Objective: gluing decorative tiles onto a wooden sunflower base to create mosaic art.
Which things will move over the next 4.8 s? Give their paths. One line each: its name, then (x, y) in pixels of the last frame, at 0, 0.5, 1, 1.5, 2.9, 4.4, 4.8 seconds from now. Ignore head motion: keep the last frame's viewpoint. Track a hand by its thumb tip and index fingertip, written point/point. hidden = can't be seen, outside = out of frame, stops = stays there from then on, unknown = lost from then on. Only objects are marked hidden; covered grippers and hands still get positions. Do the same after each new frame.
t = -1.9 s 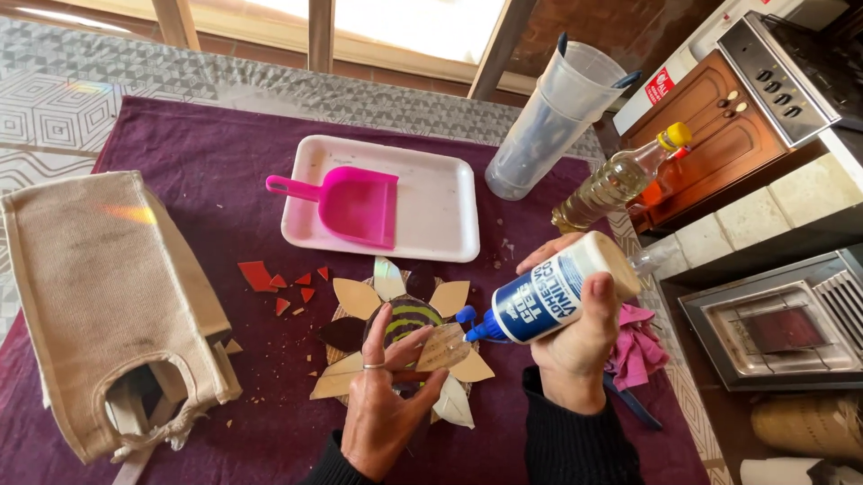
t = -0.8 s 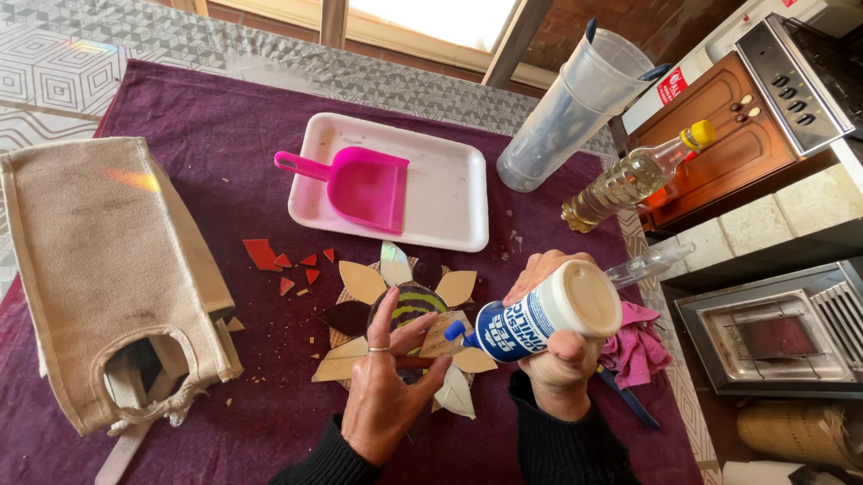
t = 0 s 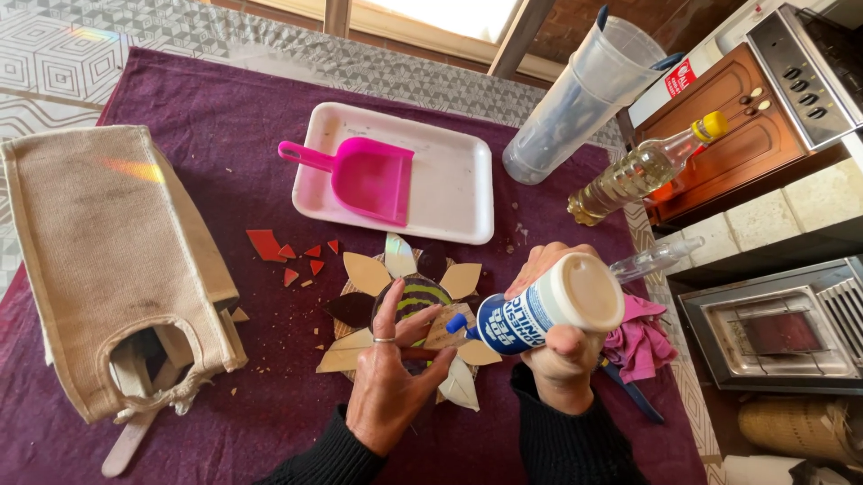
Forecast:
white glue bottle with blue cap: (545, 307) (581, 296) (549, 300) (540, 296) (572, 291) (550, 293) (551, 296)
right hand: (560, 341)/(549, 279) (601, 327)/(573, 268) (563, 326)/(551, 271) (549, 321)/(541, 264) (595, 300)/(579, 256) (579, 320)/(550, 266) (577, 320)/(549, 266)

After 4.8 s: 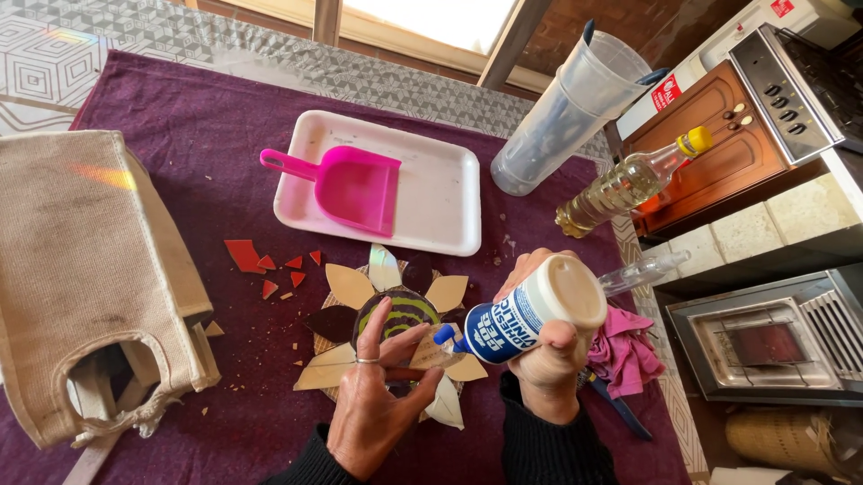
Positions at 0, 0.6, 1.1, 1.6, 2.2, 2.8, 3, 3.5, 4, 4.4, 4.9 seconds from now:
white glue bottle with blue cap: (534, 311) (533, 309) (531, 309) (531, 310) (528, 313) (527, 311) (529, 311) (532, 311) (540, 311) (583, 292) (634, 285)
right hand: (560, 338)/(533, 280) (560, 339)/(535, 282) (559, 337)/(532, 282) (558, 341)/(534, 280) (550, 345)/(533, 282) (554, 344)/(534, 283) (552, 340)/(534, 283) (561, 341)/(536, 281) (577, 336)/(541, 279) (639, 293)/(596, 256) (687, 277)/(675, 256)

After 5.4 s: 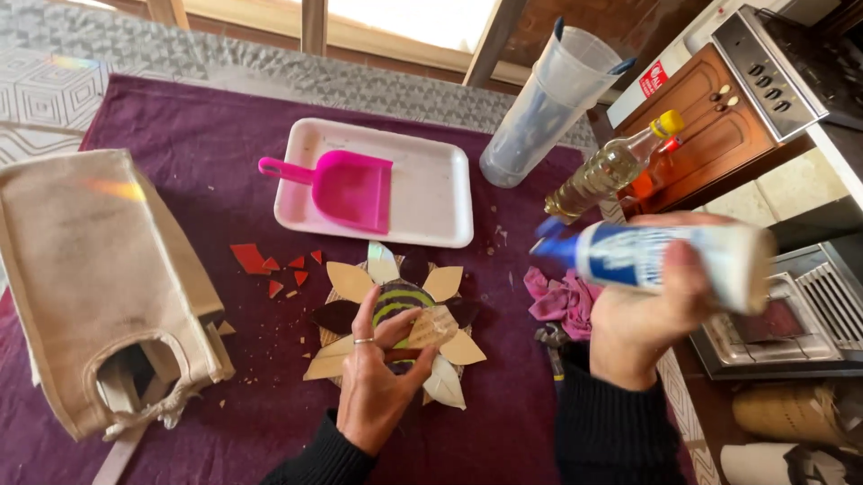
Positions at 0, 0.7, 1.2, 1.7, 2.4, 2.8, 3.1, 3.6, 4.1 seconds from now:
white glue bottle with blue cap: (661, 263) (534, 291) (525, 298) (521, 299) (520, 300) (523, 297) (525, 295) (527, 291) (531, 289)
right hand: (630, 255)/(635, 241) (565, 302)/(541, 259) (549, 323)/(528, 273) (543, 326)/(523, 273) (539, 323)/(523, 272) (541, 319)/(525, 270) (543, 316)/(527, 267) (540, 310)/(531, 266) (541, 307)/(533, 262)

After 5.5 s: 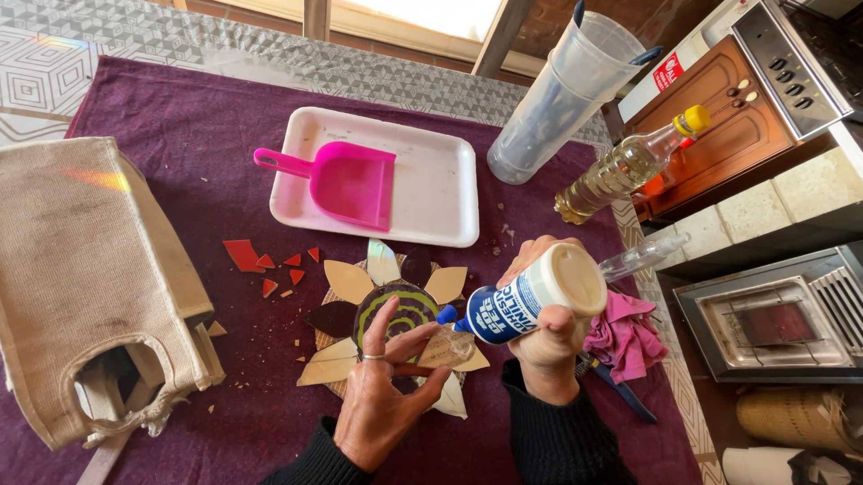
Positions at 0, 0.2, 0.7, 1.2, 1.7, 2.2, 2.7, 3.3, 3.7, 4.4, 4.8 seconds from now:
white glue bottle with blue cap: (534, 296) (537, 299) (527, 299) (526, 307) (530, 310) (533, 306) (531, 309) (540, 295) (538, 301) (524, 313) (527, 306)
left hand: (445, 375)/(389, 295) (444, 376)/(388, 296) (445, 376)/(387, 296) (443, 375)/(384, 295) (440, 373)/(380, 295) (441, 373)/(380, 294) (440, 371)/(379, 295) (441, 376)/(380, 296) (436, 367)/(370, 293) (440, 370)/(378, 292) (446, 380)/(386, 295)
right hand: (558, 324)/(541, 267) (562, 329)/(544, 268) (553, 331)/(535, 272) (549, 336)/(531, 279) (551, 335)/(534, 277) (550, 334)/(537, 275) (548, 338)/(531, 277) (561, 318)/(544, 264) (557, 328)/(537, 271) (539, 344)/(522, 282) (540, 335)/(526, 281)

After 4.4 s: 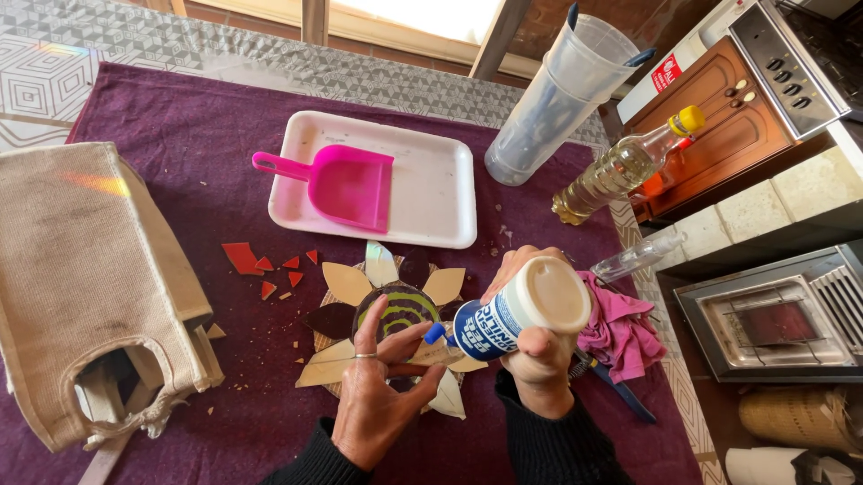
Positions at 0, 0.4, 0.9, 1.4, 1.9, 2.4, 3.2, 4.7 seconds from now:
white glue bottle with blue cap: (519, 311) (523, 304) (519, 311) (525, 306) (540, 295) (539, 298) (538, 290) (545, 263)
beige petal-shaped tile: (434, 350) (445, 356) (434, 349) (426, 338) (444, 352) (449, 356) (430, 336) (417, 327)
left hand: (438, 370)/(376, 293) (444, 380)/(383, 296) (438, 373)/(375, 295) (430, 363)/(416, 312) (441, 376)/(377, 295) (443, 382)/(384, 292) (431, 360)/(416, 310) (414, 359)/(354, 298)
right hand: (533, 342)/(517, 281) (534, 333)/(521, 280) (535, 341)/(519, 283) (540, 331)/(525, 280) (552, 313)/(536, 269) (552, 317)/(531, 268) (564, 297)/(531, 259) (563, 265)/(522, 265)

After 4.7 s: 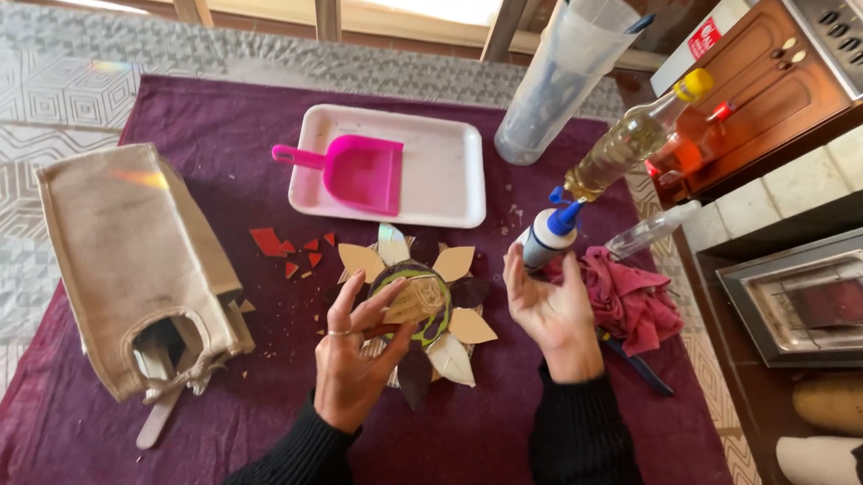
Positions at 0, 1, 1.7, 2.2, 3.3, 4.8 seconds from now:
beige petal-shaped tile: (413, 299) (363, 361) (372, 368) stops
left hand: (412, 329)/(354, 272) (343, 392)/(334, 345) (361, 418)/(389, 392) (357, 424)/(393, 397) (358, 428)/(388, 393) (362, 435)/(392, 394)
right hand: (566, 245)/(525, 246) (489, 375)/(481, 365) (493, 373)/(488, 358) (489, 375)/(484, 360) (480, 382)/(475, 369) (419, 399)/(404, 334)

